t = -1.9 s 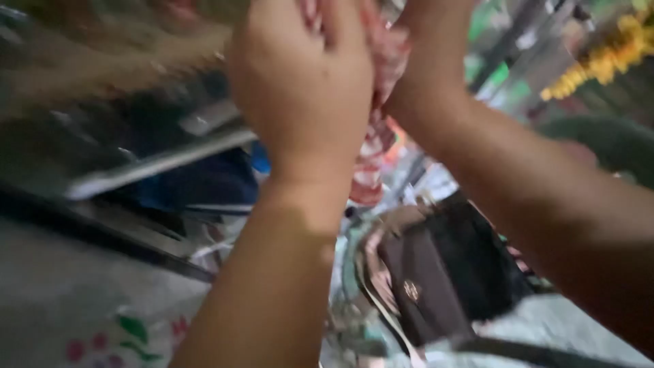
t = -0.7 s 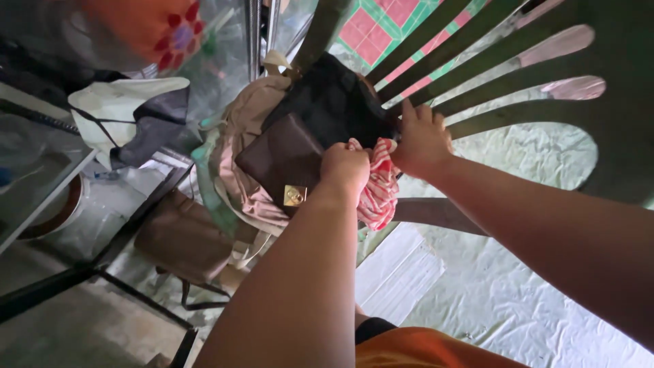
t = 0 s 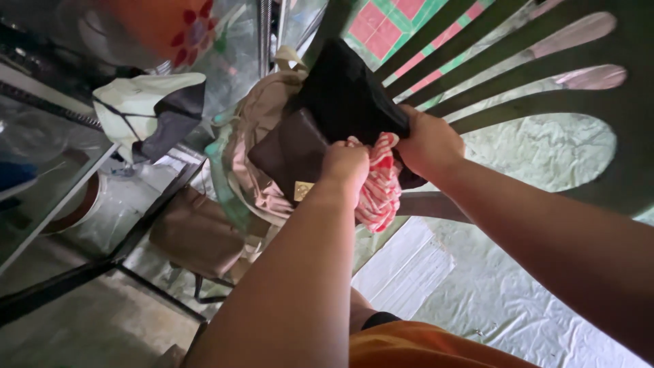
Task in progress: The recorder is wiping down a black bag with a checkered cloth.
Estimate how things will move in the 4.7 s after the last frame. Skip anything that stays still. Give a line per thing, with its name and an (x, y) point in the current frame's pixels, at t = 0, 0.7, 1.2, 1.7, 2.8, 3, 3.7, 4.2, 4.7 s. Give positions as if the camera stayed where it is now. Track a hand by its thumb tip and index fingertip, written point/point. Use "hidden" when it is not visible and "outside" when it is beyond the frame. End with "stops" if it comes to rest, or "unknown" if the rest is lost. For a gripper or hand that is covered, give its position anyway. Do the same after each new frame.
red and white checkered cloth: (378, 184) (332, 150) (130, 158) outside hidden hidden outside hidden hidden
black fabric bag: (353, 107) (445, 103) (288, 164) (157, 244) (56, 218) outside outside outside outside
left hand: (363, 147)/(363, 152) (284, 64)/(301, 83) (225, 137)/(104, 45) unknown
right hand: (393, 139)/(394, 107) (497, 52)/(480, 41) (337, 51)/(290, 86) (96, 169)/(97, 207) unknown

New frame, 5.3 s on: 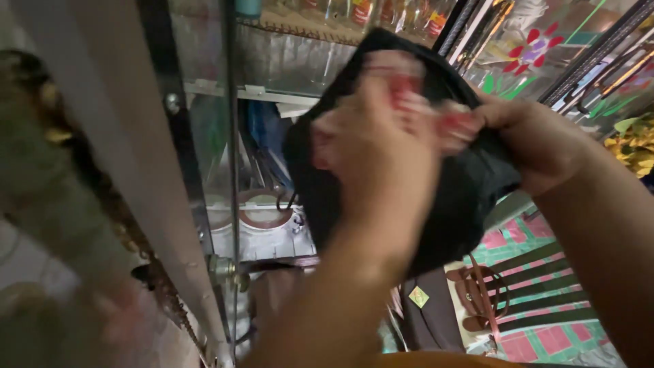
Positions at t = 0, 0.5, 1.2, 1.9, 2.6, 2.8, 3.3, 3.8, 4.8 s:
red and white checkered cloth: (404, 102) (369, 138) (349, 192) (342, 108) (357, 139) (400, 160) (408, 158) (369, 133) (446, 184)
black fabric bag: (419, 174) (404, 157) (386, 177) (419, 159) (415, 122) (401, 116) (399, 119) (409, 172) (468, 159)
left hand: (413, 107)/(387, 94) (384, 149)/(365, 119) (361, 142)/(344, 147) (346, 118)/(339, 100) (404, 147)/(396, 141) (451, 176)/(451, 166) (424, 154)/(414, 138) (371, 114)/(374, 129) (498, 214)/(506, 192)
right hand: (464, 128)/(435, 113) (442, 125)/(423, 124) (437, 125)/(418, 117) (455, 159)/(432, 168) (462, 136)/(443, 136) (463, 141)/(450, 147) (475, 124)/(437, 135) (461, 181)/(429, 161) (567, 139)/(515, 144)

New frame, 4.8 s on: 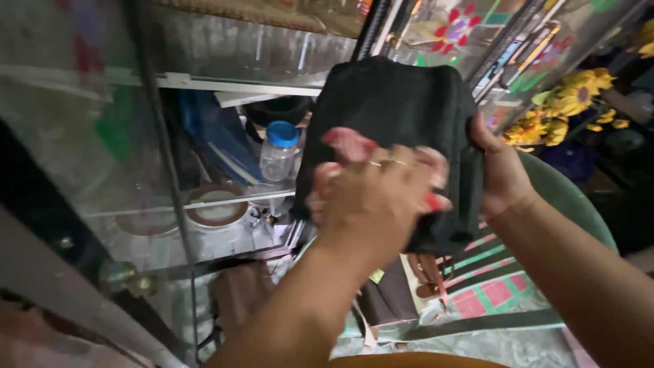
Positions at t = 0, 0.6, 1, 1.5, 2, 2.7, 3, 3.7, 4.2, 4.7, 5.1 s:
red and white checkered cloth: (368, 164) (339, 116) (440, 186) (390, 155) (416, 182) (344, 94) (374, 58) (360, 152) (361, 147) (419, 149) (326, 142)
black fabric bag: (393, 138) (383, 160) (380, 119) (381, 103) (397, 121) (383, 183) (394, 185) (388, 126) (393, 123) (370, 116) (388, 133)
left hand: (417, 190)/(424, 167) (363, 129)/(335, 111) (463, 198)/(477, 164) (463, 168)/(442, 138) (421, 194)/(409, 161) (373, 106)/(351, 86) (392, 70)/(375, 42) (384, 150)/(345, 128) (375, 148)/(348, 127) (425, 157)/(409, 142) (343, 137)/(327, 158)
right hand: (477, 114)/(434, 121) (431, 163)/(406, 185) (455, 138)/(434, 166) (477, 136)/(452, 134) (478, 156)/(458, 168) (457, 206)/(419, 173) (462, 205)/(427, 162) (452, 173)/(432, 130) (457, 149)/(436, 134) (444, 113)/(416, 122) (438, 124)/(408, 129)

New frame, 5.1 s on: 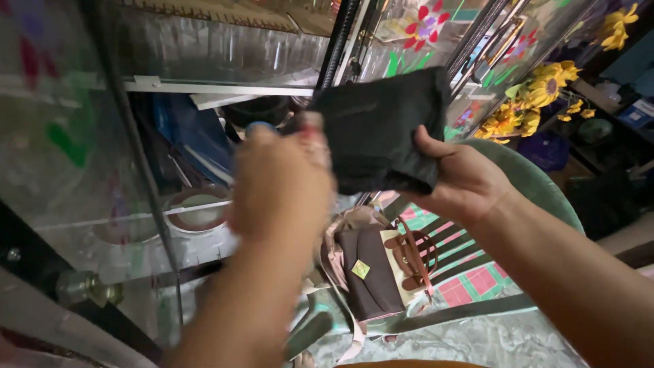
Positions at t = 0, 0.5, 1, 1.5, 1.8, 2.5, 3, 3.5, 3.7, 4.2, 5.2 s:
red and white checkered cloth: (312, 141) (323, 124) (306, 114) (325, 98) (368, 110) (302, 88) (275, 109) (311, 94) (325, 151) (275, 143) (284, 108)
black fabric bag: (373, 133) (361, 115) (355, 124) (360, 157) (354, 185) (368, 205) (377, 189) (354, 192) (357, 158) (324, 206) (342, 178)
left hand: (329, 136)/(312, 157) (332, 123)/(327, 111) (313, 121)/(301, 97) (333, 112)/(316, 99) (359, 124)/(352, 101) (316, 105)/(302, 73) (310, 132)/(297, 111) (312, 129)/(301, 87) (332, 174)/(314, 148) (297, 147)/(270, 159) (316, 136)/(282, 81)
right hand: (423, 125)/(393, 129) (416, 125)/(379, 137) (414, 132)/(374, 148) (409, 139)/(375, 157) (400, 176)/(377, 153) (425, 203)/(388, 169) (399, 142)/(374, 136) (377, 128)/(363, 133) (375, 121)/(361, 127) (326, 151)/(313, 163) (354, 176)/(344, 132)

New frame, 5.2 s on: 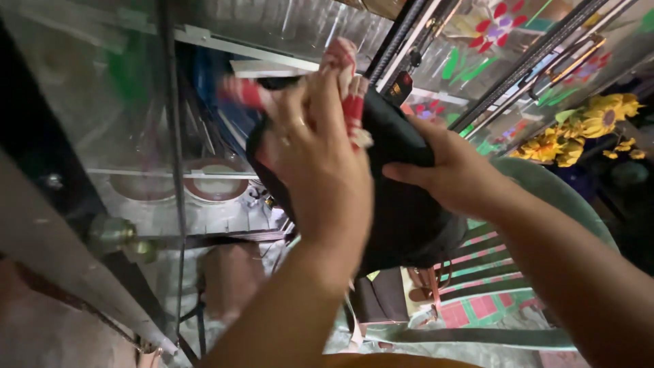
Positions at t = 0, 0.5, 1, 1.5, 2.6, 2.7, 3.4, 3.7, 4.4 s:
red and white checkered cloth: (327, 97) (312, 99) (269, 83) (320, 44) (380, 58) (338, 94) (401, 104) (329, 114) (389, 99)
black fabric bag: (373, 174) (390, 131) (382, 125) (357, 154) (384, 148) (414, 112) (403, 129) (402, 126) (409, 133)
left hand: (354, 128)/(329, 69) (342, 100)/(324, 96) (333, 72)/(294, 45) (335, 29)/(309, 23) (364, 99)/(356, 53) (346, 116)/(322, 76) (388, 137)/(353, 101) (351, 146)/(326, 106) (390, 128)/(360, 101)
right hand: (386, 173)/(381, 129) (415, 112)/(413, 84) (403, 107)/(398, 74) (397, 115)/(387, 94) (430, 111)/(421, 86) (461, 82)/(450, 72) (432, 110)/(432, 78) (432, 102)/(427, 70) (434, 109)/(427, 79)

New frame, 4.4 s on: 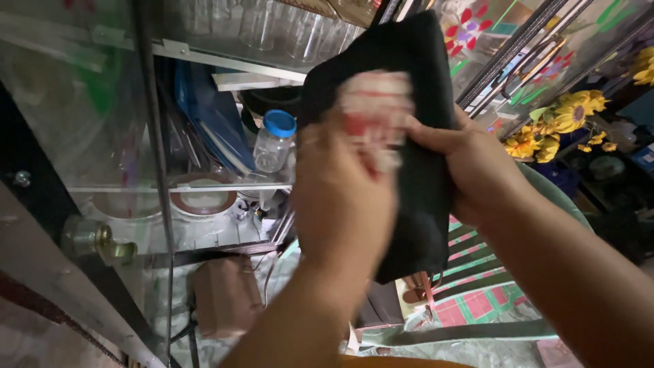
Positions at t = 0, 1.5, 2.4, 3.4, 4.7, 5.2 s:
red and white checkered cloth: (373, 118) (289, 113) (350, 61) (374, 95) (334, 82) (359, 160)
black fabric bag: (393, 148) (371, 169) (372, 181) (331, 162) (360, 181) (347, 131)
left hand: (376, 145)/(346, 121) (326, 130)/(294, 107) (361, 87)/(327, 35) (388, 124)/(356, 56) (327, 97)/(300, 65) (343, 172)/(325, 132)
right hand: (416, 125)/(408, 97) (387, 155)/(376, 116) (407, 120)/(370, 127) (405, 110)/(369, 113) (382, 137)/(361, 130) (410, 83)/(368, 87)

